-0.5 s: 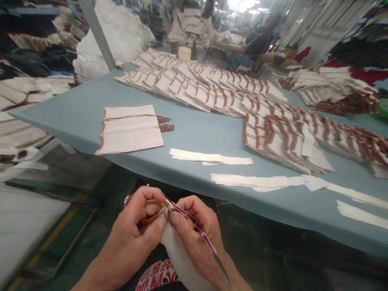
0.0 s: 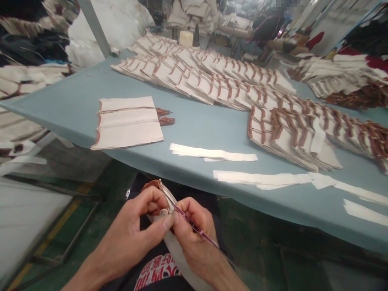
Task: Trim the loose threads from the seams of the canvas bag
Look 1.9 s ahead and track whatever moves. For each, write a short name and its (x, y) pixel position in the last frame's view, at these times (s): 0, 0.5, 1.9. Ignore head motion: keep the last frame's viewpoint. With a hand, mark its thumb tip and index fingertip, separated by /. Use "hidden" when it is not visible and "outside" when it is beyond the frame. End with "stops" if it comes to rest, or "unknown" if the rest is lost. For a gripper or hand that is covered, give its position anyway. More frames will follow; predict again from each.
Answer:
cream canvas bag with brown trim: (172, 238) (175, 237) (181, 241)
left hand: (170, 211)/(165, 217) (170, 211)/(171, 227) (176, 216)/(175, 236)
right hand: (167, 211)/(174, 224) (170, 208)/(178, 222) (175, 212)/(186, 224)

